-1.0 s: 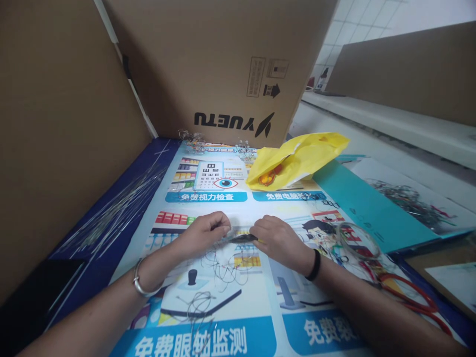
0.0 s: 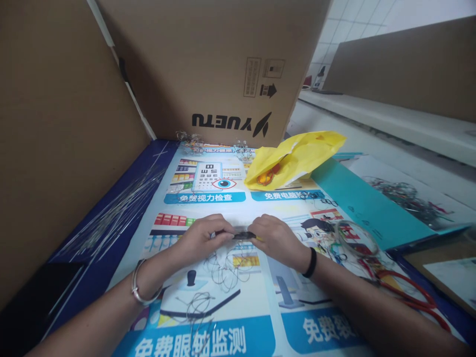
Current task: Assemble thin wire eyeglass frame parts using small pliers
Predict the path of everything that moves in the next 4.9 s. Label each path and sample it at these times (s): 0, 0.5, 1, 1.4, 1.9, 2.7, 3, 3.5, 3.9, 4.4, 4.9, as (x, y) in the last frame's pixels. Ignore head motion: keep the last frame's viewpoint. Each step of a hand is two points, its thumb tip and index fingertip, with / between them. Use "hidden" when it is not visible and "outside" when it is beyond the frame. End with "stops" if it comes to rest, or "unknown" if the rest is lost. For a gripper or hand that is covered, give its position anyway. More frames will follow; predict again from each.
left hand: (231, 234)/(235, 238) (226, 229)/(227, 235) (225, 229)/(226, 235) (225, 227)/(225, 233) (228, 227)/(226, 234) (224, 228)/(227, 235) stops
right hand: (250, 237)/(253, 237) (260, 237)/(263, 236) (254, 235)/(252, 237) (255, 236)/(252, 235) (255, 238)/(252, 236) (258, 237)/(255, 236) (258, 238)/(256, 239) (257, 237)/(256, 239) (256, 236)/(257, 241) (251, 243)/(257, 242) (254, 239)/(258, 240)

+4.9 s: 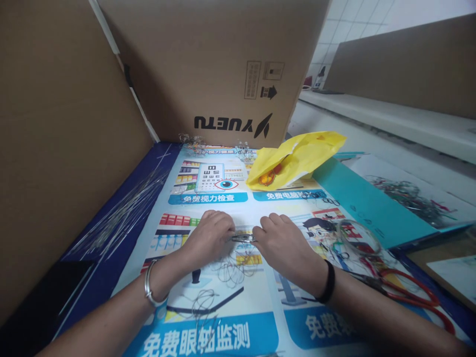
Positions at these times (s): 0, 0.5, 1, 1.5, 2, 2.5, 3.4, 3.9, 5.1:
left hand: (231, 230)/(233, 235) (227, 233)/(233, 240) (227, 234)/(232, 241) (232, 233)/(233, 238) (234, 238)/(236, 242) (230, 232)/(232, 239) (231, 233)/(234, 242) (232, 236)/(235, 244) (233, 239)/(236, 247)
right hand: (257, 238)/(260, 239) (257, 238)/(261, 240) (256, 241)/(261, 242) (255, 242)/(260, 242) (258, 240)/(261, 244) (263, 238)/(263, 241) (258, 241)/(262, 242) (256, 244)/(262, 243) (258, 248)/(262, 243)

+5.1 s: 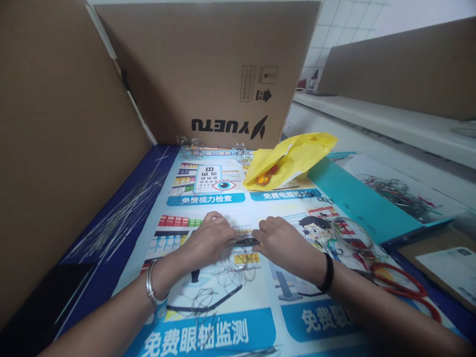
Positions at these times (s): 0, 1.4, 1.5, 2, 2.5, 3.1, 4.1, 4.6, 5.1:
thin looped wire frame piece: (237, 262) (237, 260) (237, 261) (234, 261) (232, 262) (233, 259) (232, 253) stops
right hand: (255, 247)/(260, 242) (253, 245)/(259, 243) (253, 245)/(259, 244) (257, 243)/(261, 242) (261, 242)/(264, 244) (261, 240)/(259, 242) (266, 235)/(266, 238) stops

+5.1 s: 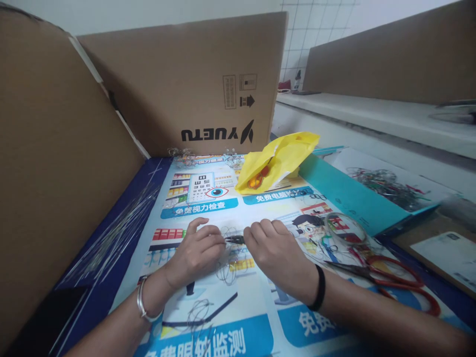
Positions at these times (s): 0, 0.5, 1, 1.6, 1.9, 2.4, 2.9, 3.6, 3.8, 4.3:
small yellow-handled pliers: (242, 240) (242, 239) (244, 238) (240, 234) (237, 241) (239, 230) (234, 235) (241, 233) (241, 233) (244, 229)
thin looped wire frame piece: (228, 260) (230, 260) (225, 249) (228, 255) (228, 260) (227, 255) (227, 261) (227, 255) stops
left hand: (220, 245)/(226, 251) (221, 246)/(227, 252) (218, 239)/(221, 245) (216, 241)/(221, 240) (218, 238)/(223, 237) (221, 233)/(221, 241) (216, 233)/(215, 240) (214, 233)/(215, 237) (214, 232)/(217, 236) (220, 232)/(221, 239)
right hand: (254, 239)/(251, 238) (253, 239)/(251, 240) (254, 236)/(253, 237) (239, 248)/(243, 242) (242, 250)/(240, 246) (239, 243)/(240, 237) (238, 245)/(234, 242) (240, 251)/(237, 237) (241, 248)/(237, 237) (244, 244)/(237, 234)

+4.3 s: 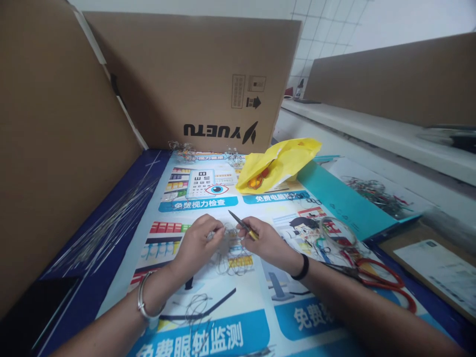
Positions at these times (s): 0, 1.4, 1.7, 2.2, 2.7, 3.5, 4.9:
small yellow-handled pliers: (245, 227) (247, 229) (247, 228) (243, 230) (239, 234) stops
thin looped wire frame piece: (230, 249) (233, 253) (234, 252) (235, 257) (234, 260) stops
left hand: (222, 228)/(223, 235) (222, 233)/(224, 238) (223, 234)/(224, 239) (227, 235)/(227, 240) (227, 236)/(229, 240) (226, 236)/(225, 241) (230, 235)/(230, 240)

